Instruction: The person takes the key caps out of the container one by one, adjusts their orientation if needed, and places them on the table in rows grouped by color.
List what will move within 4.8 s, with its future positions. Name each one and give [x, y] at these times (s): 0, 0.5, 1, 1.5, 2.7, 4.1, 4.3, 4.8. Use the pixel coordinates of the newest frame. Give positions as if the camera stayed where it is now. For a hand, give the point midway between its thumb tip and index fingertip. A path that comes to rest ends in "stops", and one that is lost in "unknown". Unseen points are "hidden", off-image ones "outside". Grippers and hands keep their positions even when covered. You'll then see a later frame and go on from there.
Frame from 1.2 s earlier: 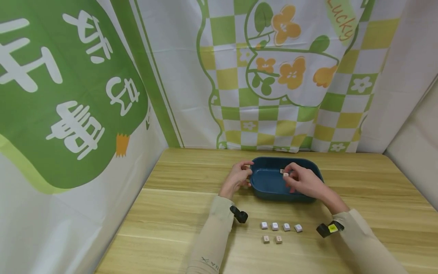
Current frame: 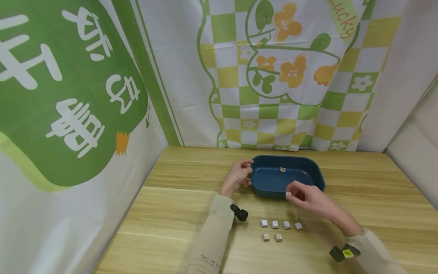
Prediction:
beige key cap: [289, 194] [289, 206] [291, 219] [290, 229] [290, 237] stops
right hand: [279, 195] [280, 207] [282, 220] [281, 229] [279, 235] [278, 196] [278, 191] [279, 180]

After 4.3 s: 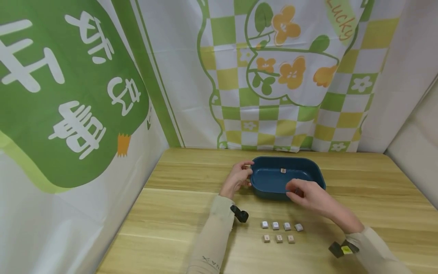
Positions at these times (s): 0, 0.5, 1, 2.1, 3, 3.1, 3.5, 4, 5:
right hand: [278, 192] [279, 181] [277, 176] [273, 172] stops

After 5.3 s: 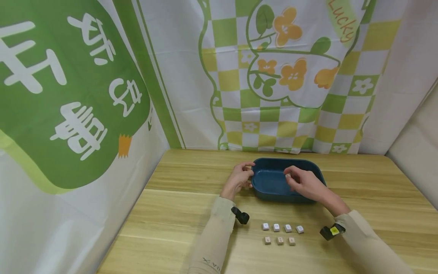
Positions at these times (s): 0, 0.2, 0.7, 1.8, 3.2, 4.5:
beige key cap: [288, 176] [290, 178] [294, 180] [296, 200] [301, 232] [304, 240]
right hand: [276, 175] [278, 177] [283, 180] [287, 200] [292, 231] [294, 239]

